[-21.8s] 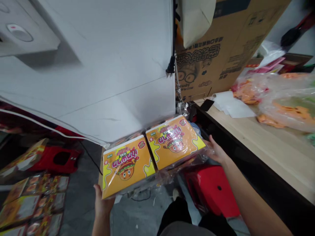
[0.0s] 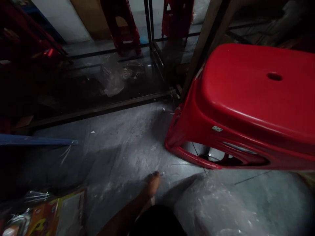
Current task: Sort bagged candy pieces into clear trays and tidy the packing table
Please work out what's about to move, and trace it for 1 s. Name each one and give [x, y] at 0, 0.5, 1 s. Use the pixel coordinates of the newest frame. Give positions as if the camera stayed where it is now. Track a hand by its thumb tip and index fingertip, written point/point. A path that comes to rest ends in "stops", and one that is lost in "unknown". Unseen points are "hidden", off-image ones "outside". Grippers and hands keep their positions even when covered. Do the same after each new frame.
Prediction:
small white strip: [161, 174] outside hidden
left hand: [161, 180]/[164, 179] outside unknown

